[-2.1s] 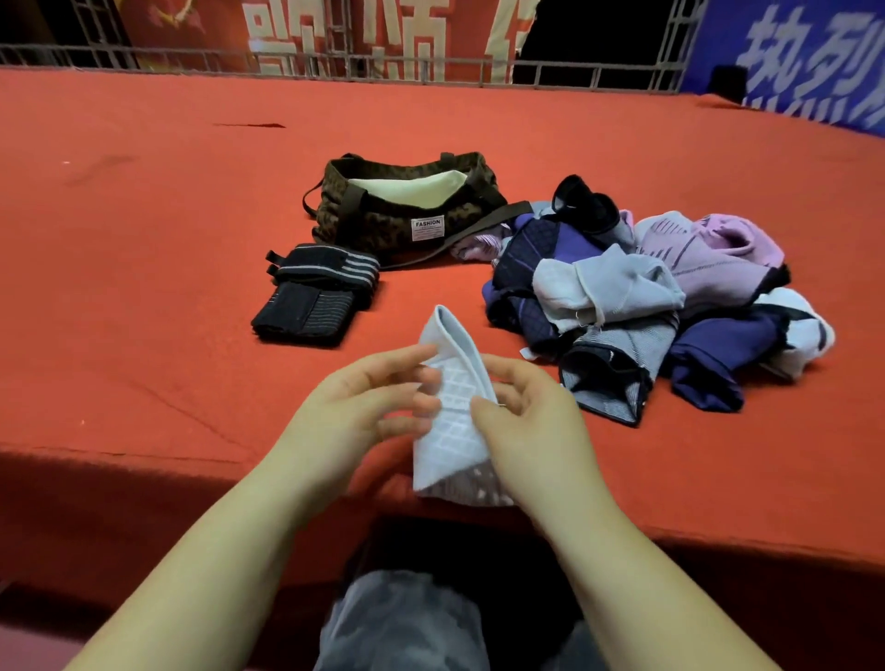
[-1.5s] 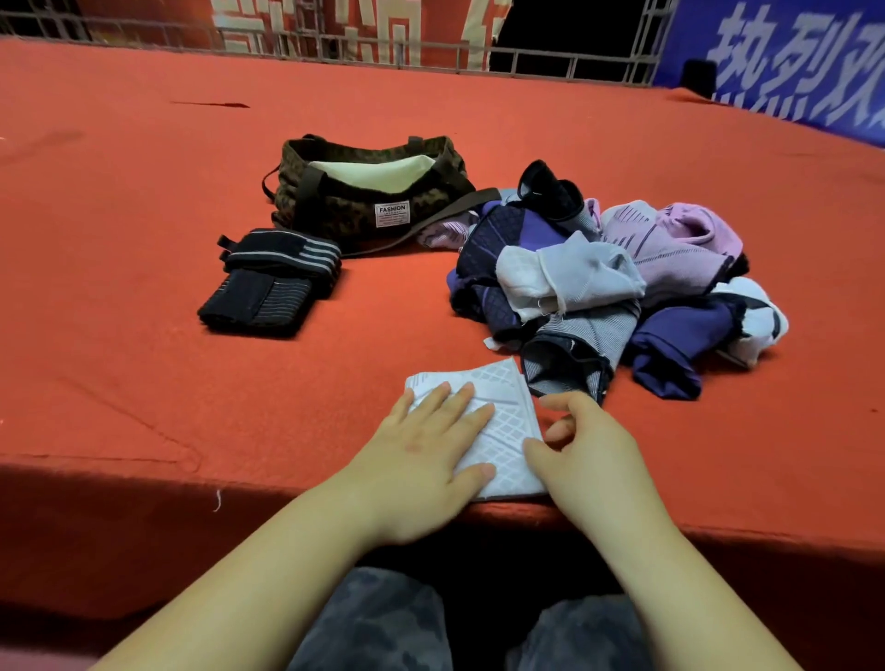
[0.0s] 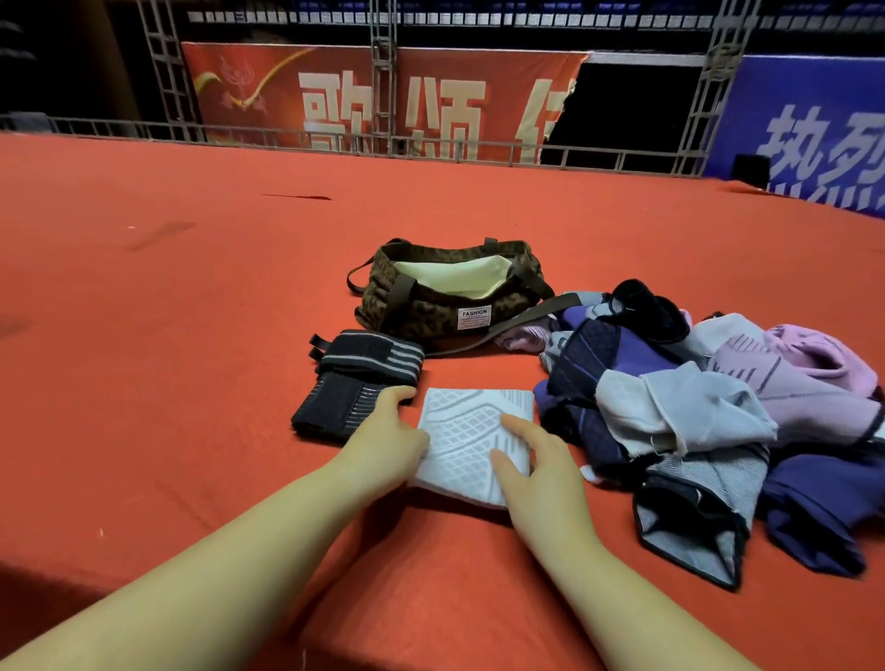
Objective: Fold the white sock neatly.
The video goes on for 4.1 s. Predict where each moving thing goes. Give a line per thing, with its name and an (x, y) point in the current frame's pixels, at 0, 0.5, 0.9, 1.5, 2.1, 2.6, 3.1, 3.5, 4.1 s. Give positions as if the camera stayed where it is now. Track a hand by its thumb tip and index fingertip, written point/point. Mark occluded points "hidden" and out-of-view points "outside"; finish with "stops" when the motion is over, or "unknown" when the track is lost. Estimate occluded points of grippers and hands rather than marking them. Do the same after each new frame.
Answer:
white patterned sock: (470, 440) (461, 404) (462, 401) (458, 419) stops
white patterned sock: (684, 411) (684, 411) (684, 411) (684, 411) (667, 415) (536, 546) (538, 561) (545, 529) (537, 562)
left hand: (421, 438)/(415, 389) (424, 410)/(425, 393) (443, 417)/(445, 380) (558, 402)/(573, 385) (633, 389)/(637, 400) (495, 471)/(518, 490) (493, 504)/(517, 521) (398, 480)/(428, 484) (418, 487)/(408, 459)
right hand: (493, 455)/(496, 413) (460, 418)/(488, 381) (454, 427)/(469, 393) (599, 435)/(588, 393) (710, 400)/(725, 362) (580, 513)/(580, 509) (590, 491)/(573, 525) (712, 501)/(649, 509) (661, 528)/(649, 538)

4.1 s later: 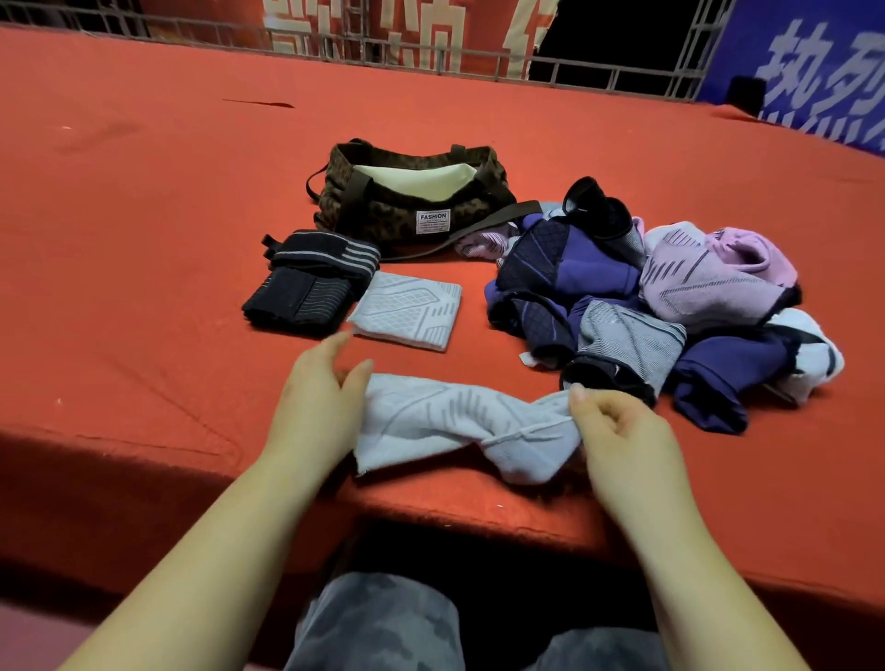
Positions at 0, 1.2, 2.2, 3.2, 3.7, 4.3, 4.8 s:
white patterned sock: (467, 422) (469, 416) (463, 394) (451, 414) (483, 438) (466, 428) (500, 427)
left hand: (361, 360)/(354, 338) (445, 400)/(476, 396) (497, 413)/(489, 390) (451, 356)/(454, 365) (498, 376)/(494, 396) (479, 354)/(493, 364) (452, 323)/(454, 316)
right hand: (572, 385)/(563, 397) (522, 370)/(496, 379) (526, 378)/(521, 375) (524, 348)/(555, 342) (565, 330)/(566, 354) (600, 322)/(599, 315) (496, 390)/(509, 384)

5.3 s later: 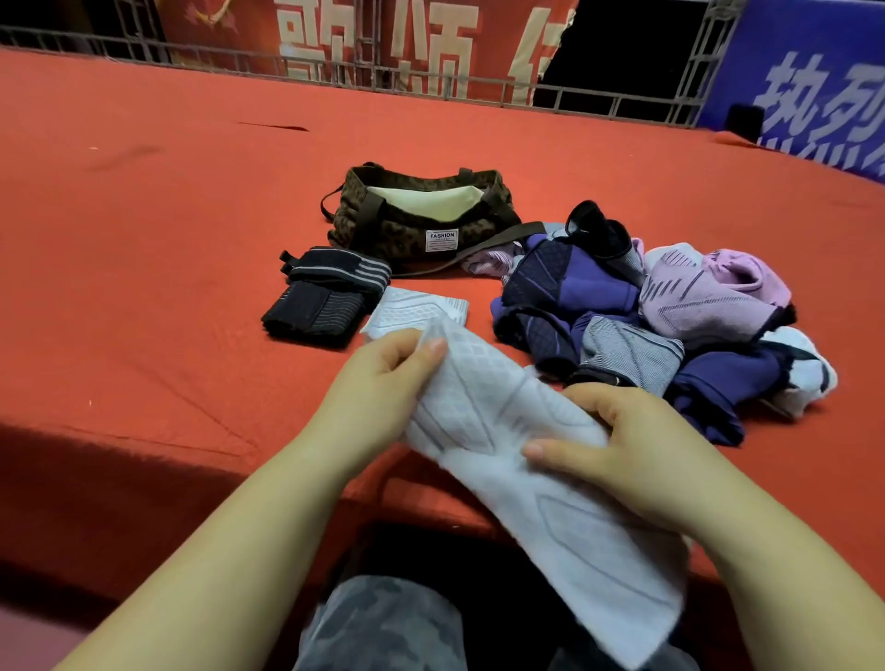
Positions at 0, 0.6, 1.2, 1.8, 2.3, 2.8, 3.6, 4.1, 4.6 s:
white patterned sock: (519, 463) (484, 456) (473, 469) (492, 444) (458, 454) (465, 426) (458, 447) (432, 323) (414, 308)
left hand: (447, 337)/(449, 376) (391, 383)/(392, 356) (406, 458)/(382, 393) (553, 524)/(534, 483) (408, 433)/(408, 431) (399, 427)/(410, 438) (417, 465)/(395, 464) (383, 335)/(390, 327) (368, 318)/(374, 313)
right hand: (514, 453)/(542, 437) (590, 419)/(603, 382) (517, 477)/(544, 415) (593, 464)/(584, 453) (478, 418)/(483, 387) (419, 443)/(397, 420) (502, 460)/(509, 420) (465, 342)/(453, 330) (421, 332)/(441, 306)

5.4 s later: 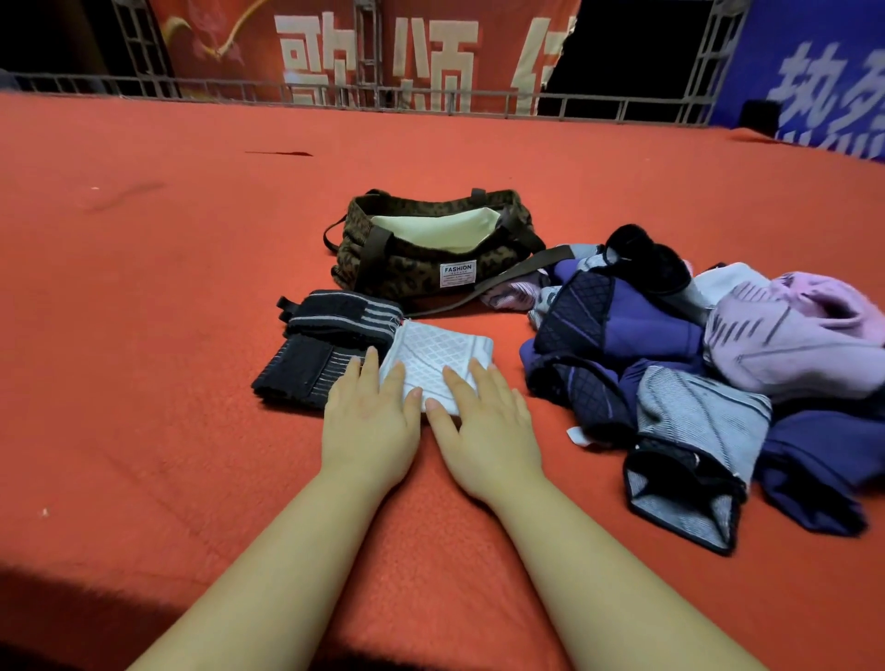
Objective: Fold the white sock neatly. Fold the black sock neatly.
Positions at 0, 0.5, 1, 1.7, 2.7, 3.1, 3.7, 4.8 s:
black patterned sock with grey lining: (694, 450) (694, 450) (688, 439) (576, 531) (573, 508) (566, 486) (602, 483) (616, 508)
left hand: (418, 385)/(397, 360) (420, 399)/(409, 379) (685, 445)/(673, 387) (548, 454)/(591, 459) (517, 412)/(531, 423) (445, 389)/(457, 396) (493, 411)/(497, 419) (594, 469)/(614, 493)
right hand: (429, 399)/(445, 358) (436, 403)/(448, 370) (717, 465)/(694, 408) (582, 453)/(591, 452) (681, 469)/(649, 501) unknown

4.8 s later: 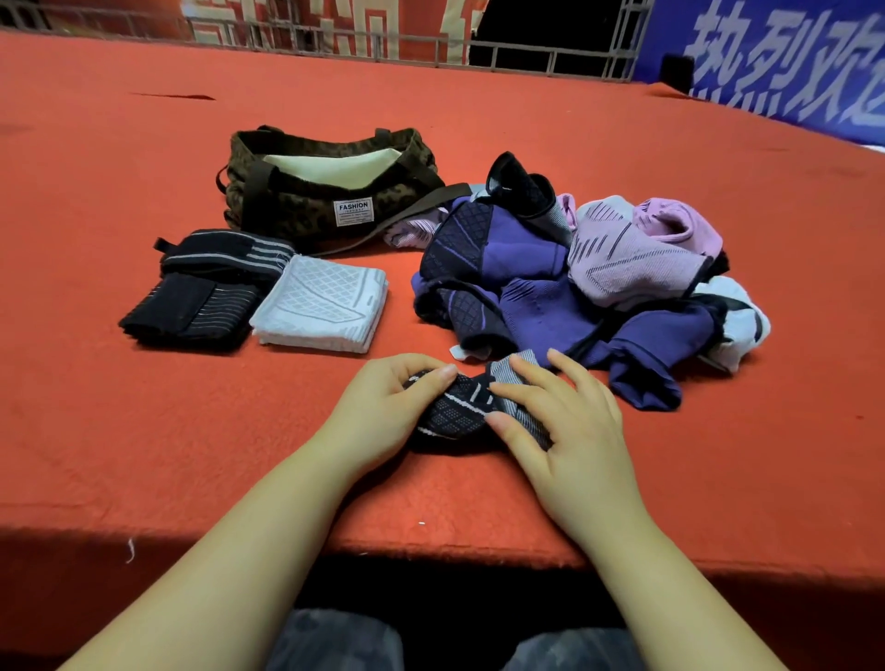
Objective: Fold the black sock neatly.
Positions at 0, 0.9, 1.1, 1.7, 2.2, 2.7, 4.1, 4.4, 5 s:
black patterned sock with grey lining: (481, 404) (482, 398) (480, 407) (461, 419) (485, 406) (460, 433) (426, 665) (427, 654) (436, 634)
left hand: (454, 368)/(469, 385) (426, 356)/(427, 339) (494, 438)/(487, 393) (474, 410)/(484, 405) (457, 386)/(453, 388) (425, 415)/(475, 427) (395, 496)/(430, 519) (385, 487)/(417, 509) (411, 490)/(426, 532)
right hand: (494, 410)/(491, 384) (592, 366)/(579, 410) (564, 371)/(575, 371) (482, 419)/(491, 392) (612, 365)/(588, 381) (528, 347)/(550, 331) (509, 519)/(496, 530) (490, 526)/(485, 500) (542, 477)/(510, 492)

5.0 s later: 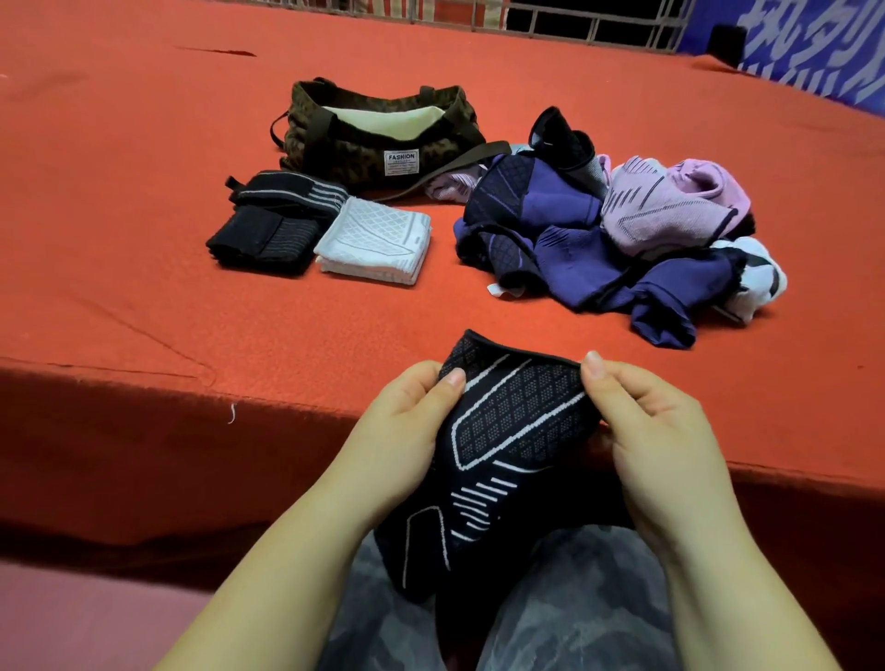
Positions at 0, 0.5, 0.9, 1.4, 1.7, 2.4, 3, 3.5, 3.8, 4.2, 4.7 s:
black patterned sock with grey lining: (484, 470) (507, 460) (544, 379) (525, 378) (526, 378) (527, 374) (535, 374) (534, 377) (541, 376) (580, 373) (607, 359)
left hand: (465, 371)/(478, 400) (515, 426)/(495, 418) (411, 321)/(413, 313) (428, 365)/(399, 381) (415, 375)/(390, 381) (405, 359)/(423, 334) (412, 393)/(392, 404) (414, 348)/(399, 335) (432, 368)/(401, 324) (479, 303)/(490, 325) (627, 393)/(610, 331)
right hand: (576, 356)/(548, 372) (562, 340)/(558, 355) (681, 302)/(653, 322) (610, 388)/(645, 357) (641, 386)/(647, 386) (625, 376)/(639, 343) (665, 404)/(656, 394) (664, 363)/(669, 359) (422, 406)/(448, 339) (469, 344)/(477, 290) (646, 388)/(640, 337)

